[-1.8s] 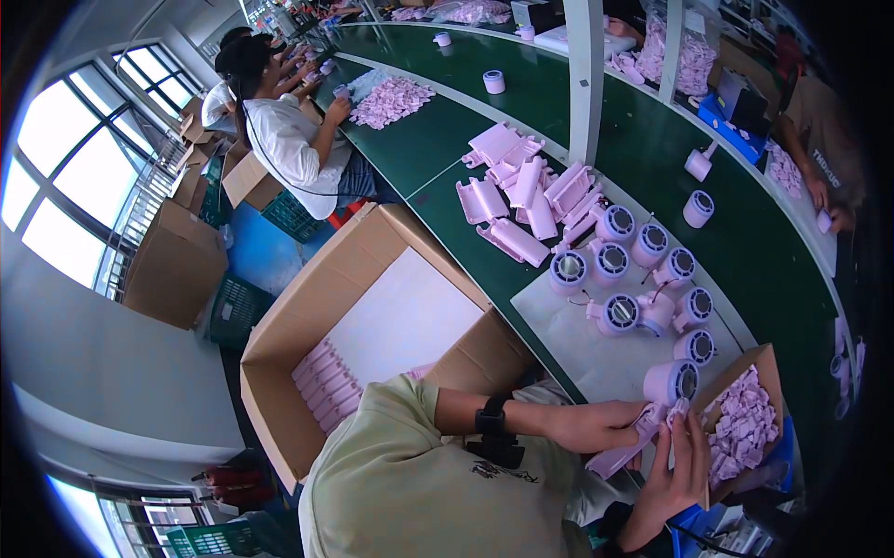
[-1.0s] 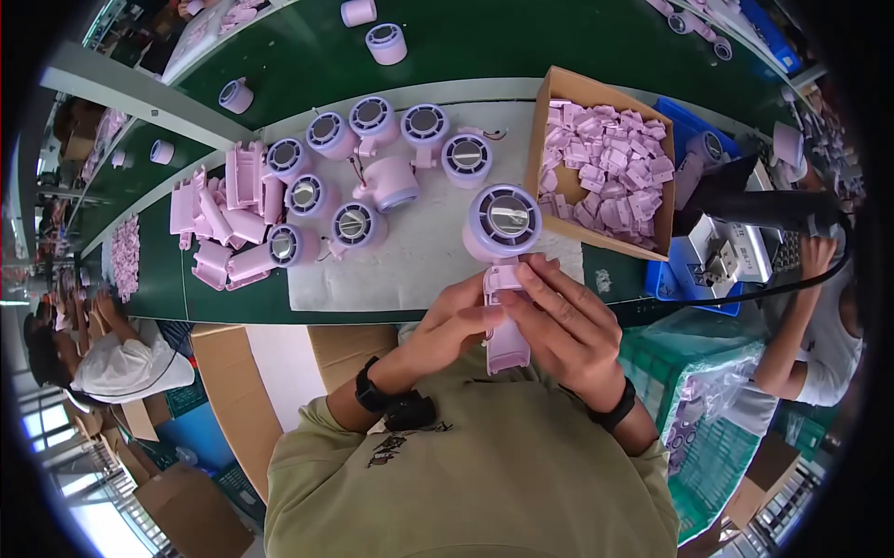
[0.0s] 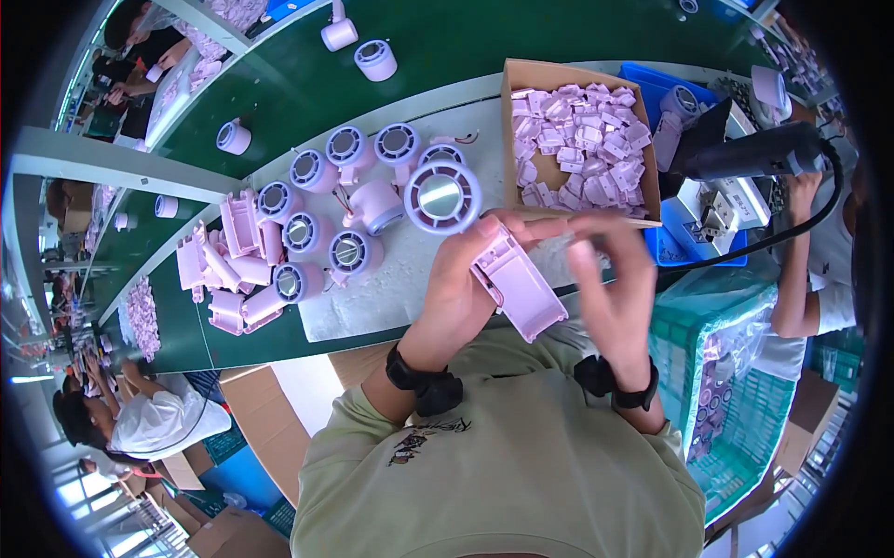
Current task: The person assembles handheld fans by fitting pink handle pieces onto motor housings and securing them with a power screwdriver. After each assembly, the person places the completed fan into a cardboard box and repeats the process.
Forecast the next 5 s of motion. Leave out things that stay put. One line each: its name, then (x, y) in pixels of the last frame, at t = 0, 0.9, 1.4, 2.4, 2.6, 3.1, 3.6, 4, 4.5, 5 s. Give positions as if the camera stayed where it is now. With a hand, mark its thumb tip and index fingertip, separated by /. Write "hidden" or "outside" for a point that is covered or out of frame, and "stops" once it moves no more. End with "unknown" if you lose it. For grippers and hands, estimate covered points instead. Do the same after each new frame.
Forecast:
pink handheld fan with handle: (478, 240) (556, 262) (577, 243) (577, 254) (575, 240) (388, 30) (405, 27) stops
black power screwdriver: (754, 153) (810, 261) (756, 338) (733, 346) (752, 322) (785, 294) (777, 223) (755, 165) stops
pink fan motor housing: (233, 137) (233, 137) (233, 137) (233, 137) (233, 137) (233, 137) (293, 70) (478, 301) (455, 315) (491, 288)
left hand: (490, 226)/(527, 223) (542, 271)/(557, 287) (594, 247)/(605, 266) (594, 261)/(603, 278) (585, 246)/(595, 262) (400, 37)/(387, 48) (318, 90)/(302, 63) (487, 287)/(481, 234) (319, 323)/(307, 290) (277, 305)/(264, 277)
right hand: (575, 246)/(594, 225) (775, 216)/(785, 215) (787, 331)/(803, 320) (740, 345)/(777, 325) (743, 343)/(781, 309) (742, 259)/(753, 239) (728, 216)/(755, 205) (483, 336)/(511, 235) (493, 333)/(488, 265) (513, 306)/(518, 240)

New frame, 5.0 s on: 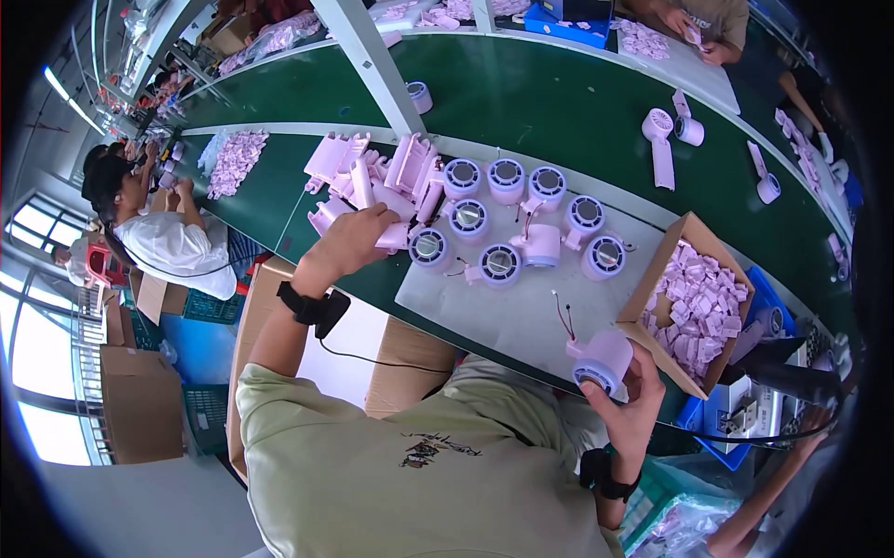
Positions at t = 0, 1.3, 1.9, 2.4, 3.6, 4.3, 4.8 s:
black power screwdriver: (789, 382) (789, 382) (789, 382) (789, 382) (789, 382) (789, 382) (772, 497)
pink fan motor housing: (602, 363) (652, 376) (607, 322) (618, 302) (626, 334) (611, 298) (628, 330)
pink handle shell: (391, 237) (570, 380) (553, 371) (577, 370) (599, 397) (582, 380) (570, 387)
left hand: (385, 250)/(394, 221) (578, 393)/(590, 371) (568, 354)/(598, 371) (582, 348)/(621, 350) (608, 374)/(631, 364) (602, 334)/(610, 343) (600, 353)/(607, 371)
right hand: (584, 387)/(618, 342) (643, 390)/(670, 348) (670, 316)/(675, 313) (660, 341)/(675, 335) (622, 385)/(613, 374) (773, 372)/(798, 403) (783, 450)/(796, 457)

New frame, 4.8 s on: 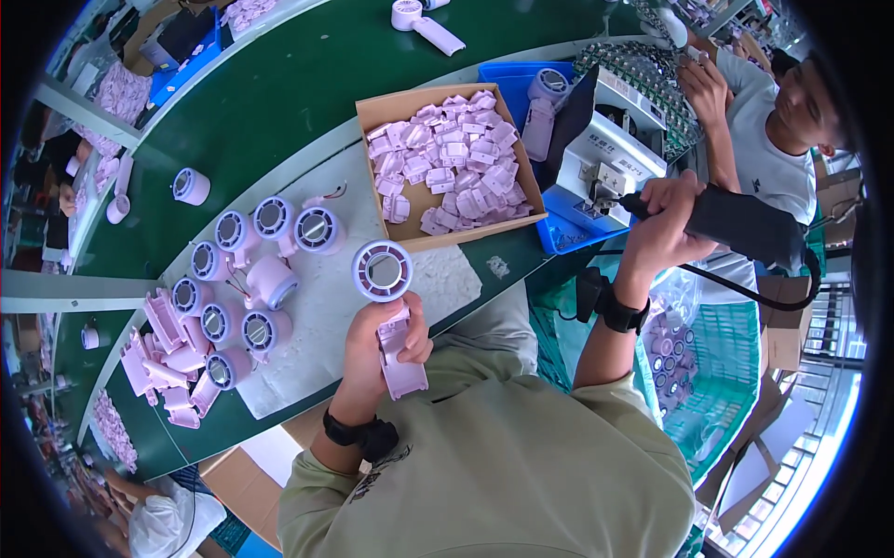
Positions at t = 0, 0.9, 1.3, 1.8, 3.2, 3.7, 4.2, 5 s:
black power screwdriver: (726, 223) (629, 351) (624, 349) (629, 330) (695, 273) (683, 253) (663, 203) (621, 127)
pink fan motor housing: (381, 271) (419, 251) (416, 263) (408, 234) (530, 43) (277, 45) (282, 73) (282, 73)
pink fan motor housing: (190, 186) (190, 186) (190, 186) (190, 186) (190, 186) (190, 186) (286, 151) (371, 363)
pink handle shell: (400, 357) (450, 350) (450, 363) (439, 340) (507, 77) (311, 58) (304, 79) (304, 79)
left hand: (392, 306)/(416, 310) (457, 273)/(481, 286) (459, 284)/(480, 298) (450, 262)/(474, 271) (505, 65)/(479, 65) (301, 71)/(283, 83) (297, 185)/(288, 124) (301, 393)/(293, 369)
right hand: (685, 176)/(711, 165) (630, 339)/(693, 314) (616, 325)/(675, 294) (636, 338)/(697, 292) (634, 241)/(653, 218) (625, 227)/(644, 209) (611, 201)/(632, 173) (426, 333)/(422, 265)

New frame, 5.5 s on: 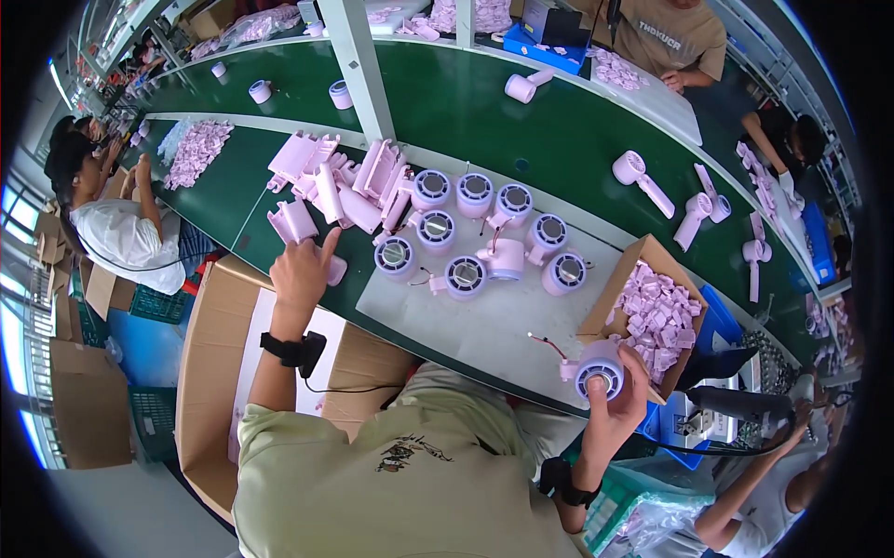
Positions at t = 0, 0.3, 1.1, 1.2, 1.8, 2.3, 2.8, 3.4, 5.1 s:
black power screwdriver: (740, 405) (740, 405) (740, 405) (740, 405) (740, 405) (740, 405) (740, 405) (740, 405) (734, 459)
pink fan motor housing: (598, 372) (608, 369) (580, 360) (574, 353) (576, 338) (562, 326) (552, 334) (549, 336) (579, 262)
pink handle shell: (330, 268) (318, 276) (517, 398) (510, 391) (516, 383) (532, 383) (521, 394) (520, 406) (546, 273)
left hand: (333, 245)/(312, 250) (331, 268)/(317, 250) (546, 390)/(554, 400) (541, 383)/(549, 393) (521, 342)/(562, 373) (539, 374)/(566, 360) (527, 383)/(556, 377) (539, 361)/(553, 370) (553, 278)/(557, 260)
right hand: (592, 381)/(625, 353) (601, 375)/(631, 351) (572, 368)/(583, 336) (567, 362)/(574, 332) (628, 306)/(631, 288) (634, 313)/(636, 305) (550, 378)/(548, 354) (541, 382)/(552, 368) (730, 436)/(743, 427)

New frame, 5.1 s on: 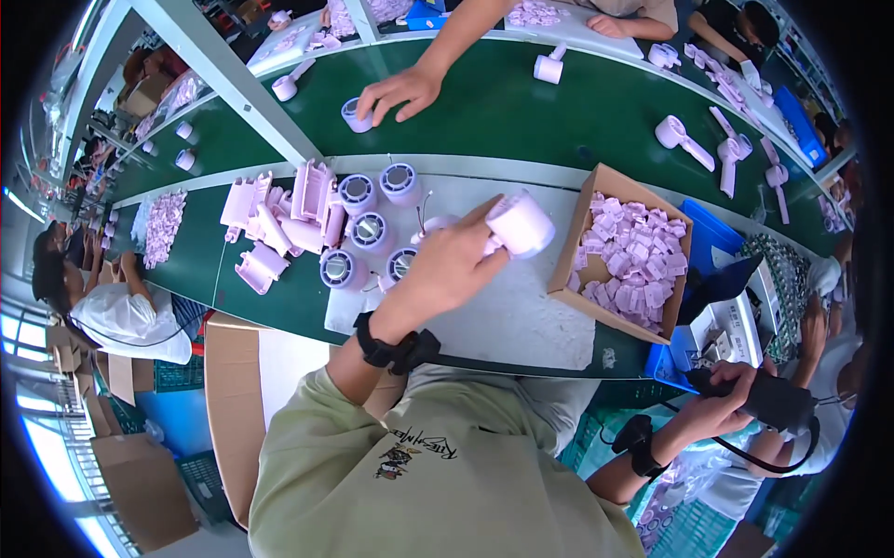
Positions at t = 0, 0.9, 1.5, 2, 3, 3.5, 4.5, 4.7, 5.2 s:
black power screwdriver: (761, 398) (757, 400) (767, 450) (782, 403) (700, 449) (700, 442) (738, 437) (742, 412) (760, 343)
pink fan motor housing: (520, 225) (369, 356) (584, 333) (583, 373) (616, 329) (616, 322) (562, 117) (546, 117) (546, 117)
pink handle shell: (490, 246) (409, 412) (539, 407) (523, 412) (576, 405) (577, 401) (563, 148) (530, 151) (530, 151)
left hand: (497, 249)/(499, 228) (379, 313)/(397, 300) (496, 336)/(510, 342) (540, 405)/(540, 414) (603, 359)/(608, 377) (603, 360)/(609, 373) (558, 139)/(543, 139) (549, 164)/(528, 139) (270, 272)/(262, 252)
right hand: (749, 372)/(764, 357) (739, 372)/(753, 357) (763, 396)/(777, 395) (768, 355)/(782, 359) (708, 444)/(736, 438) (713, 441)/(738, 430) (708, 395)/(726, 381) (711, 379)/(726, 366) (737, 322)/(758, 322)

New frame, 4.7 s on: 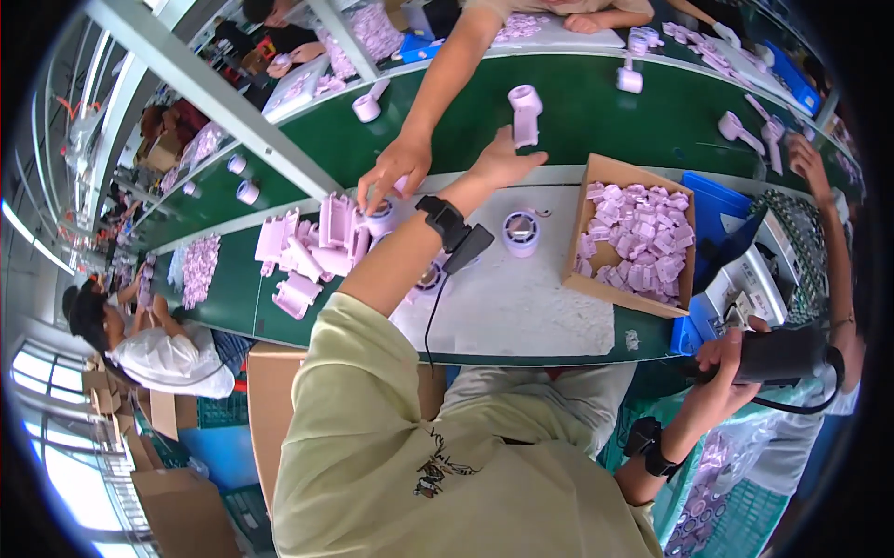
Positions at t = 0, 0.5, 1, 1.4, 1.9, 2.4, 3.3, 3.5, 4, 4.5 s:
black power screwdriver: (771, 357) (777, 285) (752, 258) stops
pink fan motor housing: (521, 233) (521, 233) (521, 233) (526, 232) (522, 276) (524, 273) (532, 298) (546, 299) (552, 313) (501, 279)
pink handle shell: (299, 290) (303, 288) (313, 309) (321, 318) (306, 291) (355, 316) (477, 315) (510, 311) (519, 363) (487, 352)
left hand: (545, 159)/(524, 142) (305, 295)/(297, 277) (327, 324)/(314, 311) (318, 336)/(313, 322) (309, 300)/(303, 296) (359, 333)/(343, 331) (474, 331)/(453, 311) (508, 332)/(494, 314) (547, 354)/(559, 360) (463, 306)/(527, 310)
right hand: (733, 330)/(747, 316) (750, 269)/(773, 266) (628, 296)/(680, 292) (528, 252)/(528, 217) (534, 298)/(515, 265) (516, 282)/(512, 253) (533, 313)/(532, 276) (548, 323)/(548, 280) (573, 343)/(553, 292) (643, 258)/(641, 231)

